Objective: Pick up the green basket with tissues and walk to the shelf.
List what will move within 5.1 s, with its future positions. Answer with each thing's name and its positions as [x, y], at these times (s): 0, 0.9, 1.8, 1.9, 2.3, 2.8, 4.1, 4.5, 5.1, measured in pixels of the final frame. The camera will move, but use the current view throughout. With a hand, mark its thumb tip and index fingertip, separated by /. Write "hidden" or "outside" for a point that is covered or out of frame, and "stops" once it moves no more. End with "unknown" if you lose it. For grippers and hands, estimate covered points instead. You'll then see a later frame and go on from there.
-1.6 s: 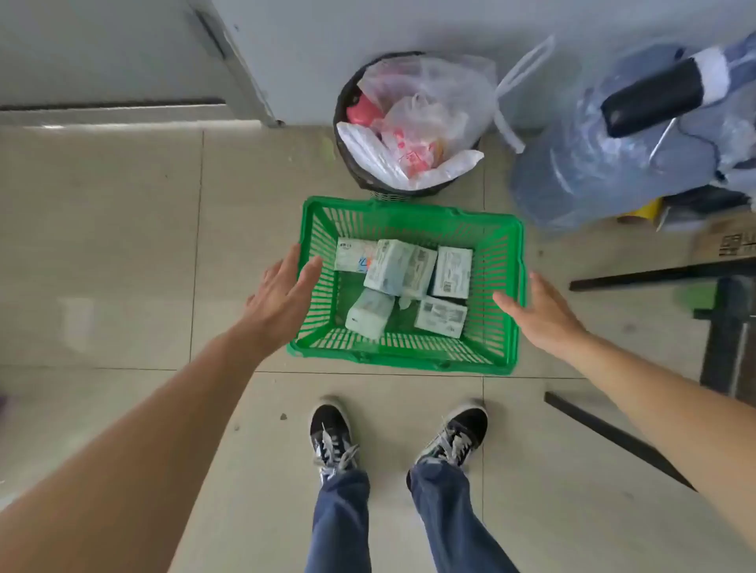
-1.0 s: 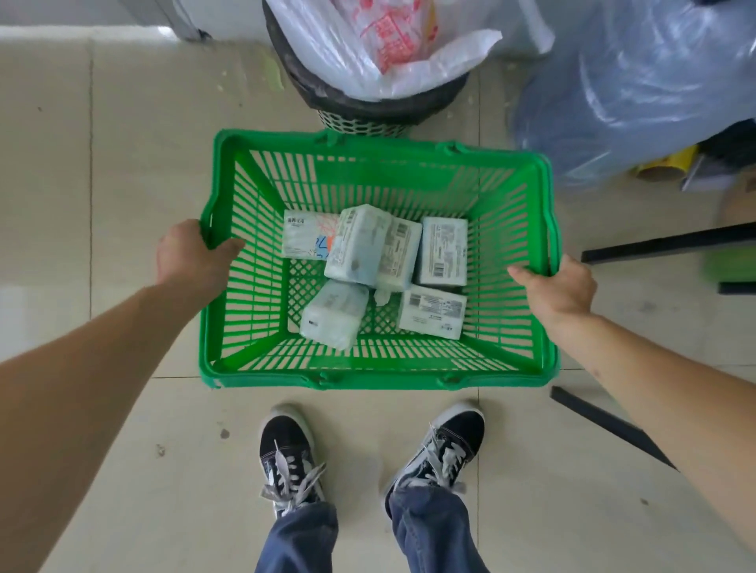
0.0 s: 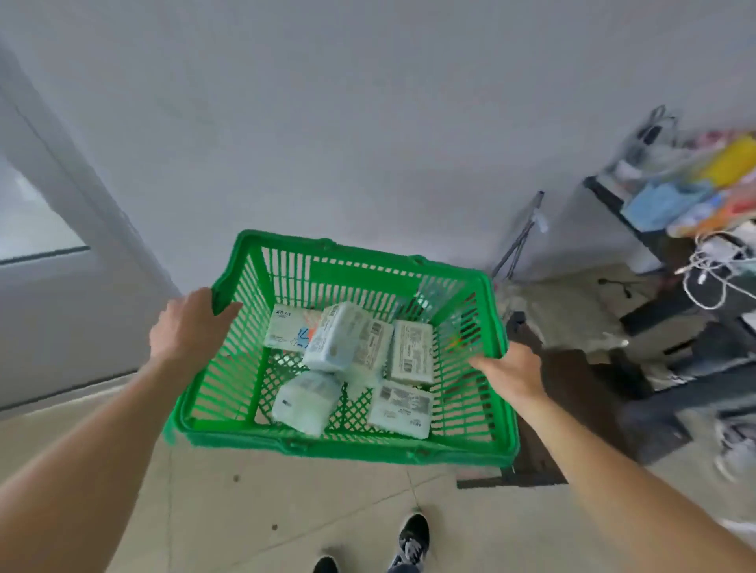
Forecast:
green plastic shopping basket: [351, 352] outside outside outside hidden hidden hidden hidden hidden
left hand: [238, 302]/[213, 320] outside outside outside outside outside unknown
right hand: [466, 359]/[480, 366] outside unknown

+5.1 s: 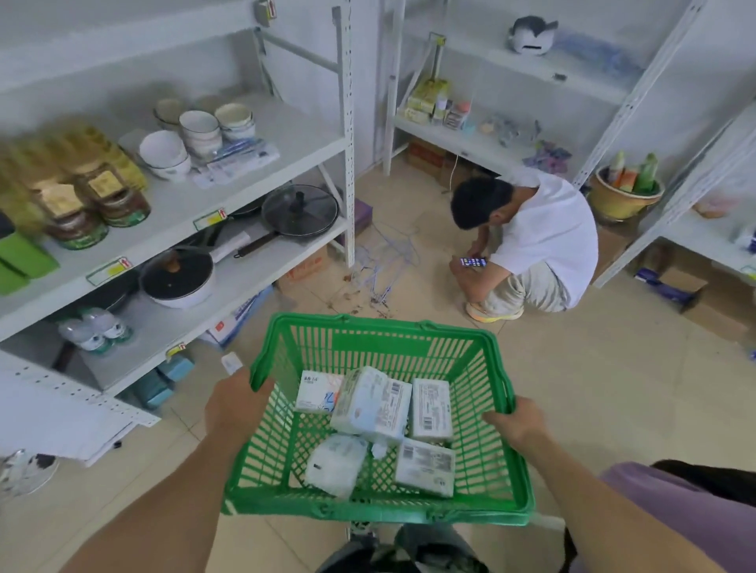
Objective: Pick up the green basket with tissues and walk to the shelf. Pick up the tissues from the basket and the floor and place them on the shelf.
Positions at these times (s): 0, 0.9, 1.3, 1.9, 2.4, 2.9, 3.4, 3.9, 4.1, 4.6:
green plastic shopping basket: [380, 421] [352, 281] [320, 270] [318, 298] [311, 325] [304, 323] stops
pale blue tissue pack with crumpled wrapper: [335, 464] [335, 464] [335, 464] [335, 464] [335, 464] [335, 464] [312, 360] [312, 357] [304, 353] [275, 325]
white tissue pack with barcode: [425, 467] [425, 467] [425, 467] [425, 467] [425, 467] [425, 467] [331, 337] [334, 335] [332, 326] [312, 297]
left hand: [272, 377]/[256, 394] [258, 291]/[253, 308] [236, 295]/[233, 305] [264, 334]/[263, 341] [269, 356]/[269, 360] [262, 348]/[254, 353] [314, 352]/[309, 368] [317, 352]/[313, 366] [313, 350]/[307, 360] [286, 319]/[279, 333]
right hand: [485, 420]/[496, 418] [410, 254]/[423, 248] [371, 236]/[380, 235] [346, 264]/[353, 260] [340, 295]/[347, 292] [335, 297]/[338, 286] [335, 341]/[327, 331] [338, 342]/[331, 331] [333, 333]/[331, 327] [303, 300]/[307, 301]

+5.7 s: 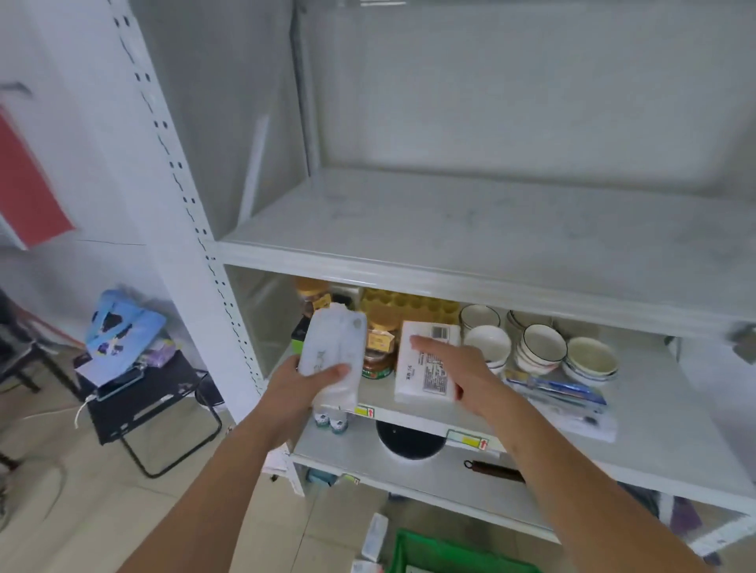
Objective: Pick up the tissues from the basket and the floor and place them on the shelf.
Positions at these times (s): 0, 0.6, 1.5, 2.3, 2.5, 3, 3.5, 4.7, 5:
pale blue tissue pack with crumpled wrapper: [333, 352] [347, 230] [335, 211] [358, 191] stops
white tissue pack with barcode: [428, 362] [437, 235] [395, 217] [394, 196] stops
left hand: [351, 371]/[334, 362] [367, 245]/[339, 248] [338, 223]/[335, 204] [349, 210]/[340, 187] [345, 206]/[334, 189] [332, 227]/[326, 207] [309, 317]/[295, 304] outside outside
right hand: [408, 348]/[418, 351] [420, 218]/[429, 226] [390, 209]/[402, 209] [393, 216]/[413, 194] [397, 215]/[412, 200] [408, 225]/[414, 228] [391, 344]/[392, 329] outside outside

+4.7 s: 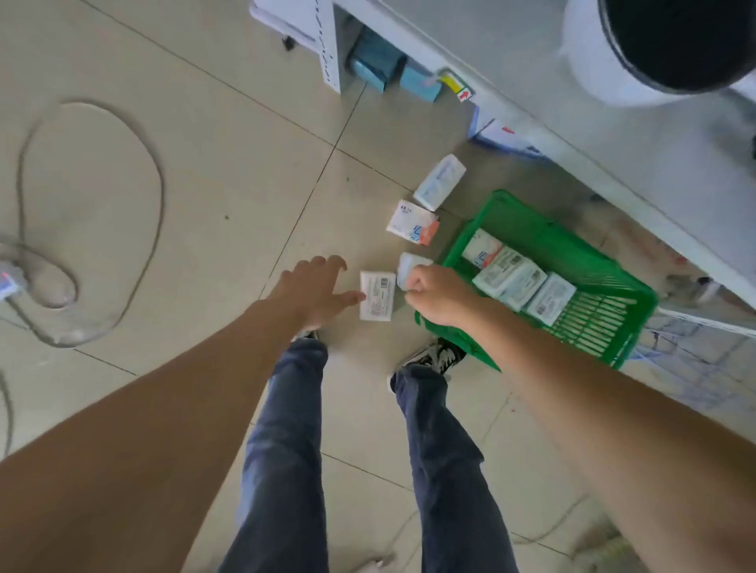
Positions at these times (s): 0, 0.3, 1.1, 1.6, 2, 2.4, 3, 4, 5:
white tissue pack with printed label: [377, 295] [377, 295] [379, 293] [357, 287] [346, 244] [335, 163] hidden hidden hidden
light blue tissue pack: [412, 271] [412, 271] [417, 276] [399, 273] [396, 238] [419, 153] hidden hidden hidden
left hand: [362, 292]/[341, 268] [370, 302]/[354, 288] [389, 312]/[363, 293] [373, 301]/[352, 296] [363, 266]/[352, 256] [356, 198]/[351, 180] unknown
right hand: [410, 289]/[408, 288] [411, 265]/[419, 253] [388, 262]/[407, 252] [385, 271]/[395, 262] [384, 236]/[391, 228] [408, 152]/[402, 144] unknown

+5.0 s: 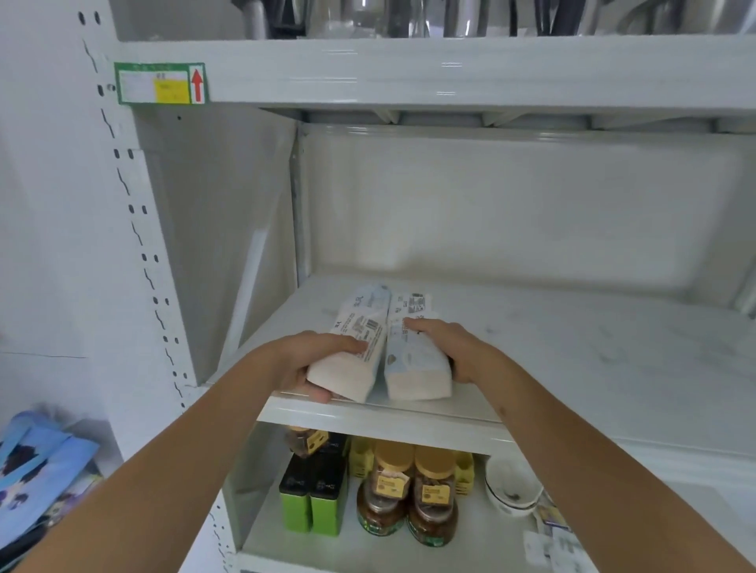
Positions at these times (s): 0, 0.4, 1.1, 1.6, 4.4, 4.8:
white tissue pack with printed label: [351, 354] [340, 355] [358, 326] [359, 318] hidden hidden
light blue tissue pack: [416, 358] [421, 359] [407, 330] [408, 320] hidden hidden
left hand: [367, 350]/[351, 354] [332, 388]/[334, 348] [350, 352]/[348, 322] [354, 341]/[343, 321] outside outside
right hand: [400, 326]/[406, 339] [421, 371]/[424, 349] [400, 354]/[421, 325] [404, 345]/[432, 330] outside outside

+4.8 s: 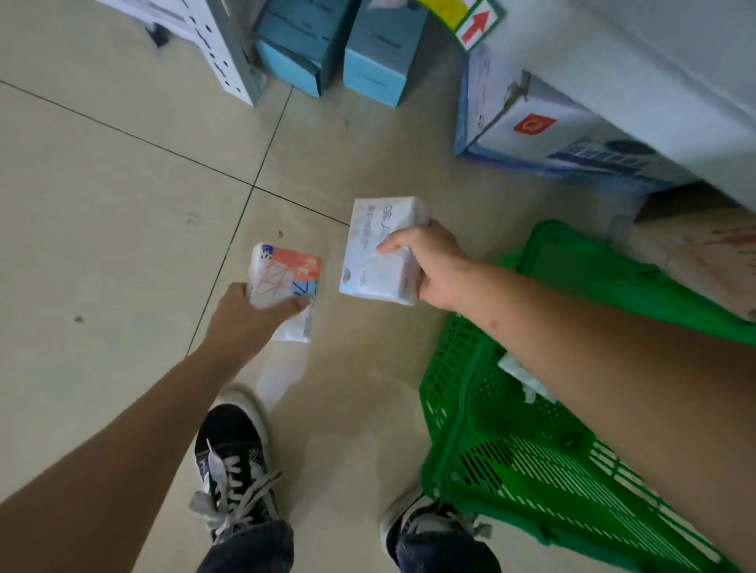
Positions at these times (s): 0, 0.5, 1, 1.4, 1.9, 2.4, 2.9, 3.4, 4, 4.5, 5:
orange and white tissue pack: [283, 292] [280, 234] hidden hidden hidden hidden hidden hidden hidden hidden hidden
light blue tissue pack: [383, 249] [456, 212] hidden hidden hidden hidden hidden hidden hidden hidden hidden
left hand: [305, 301]/[272, 296] [320, 248]/[290, 247] unknown
right hand: [380, 254]/[393, 230] [460, 206]/[450, 182] unknown

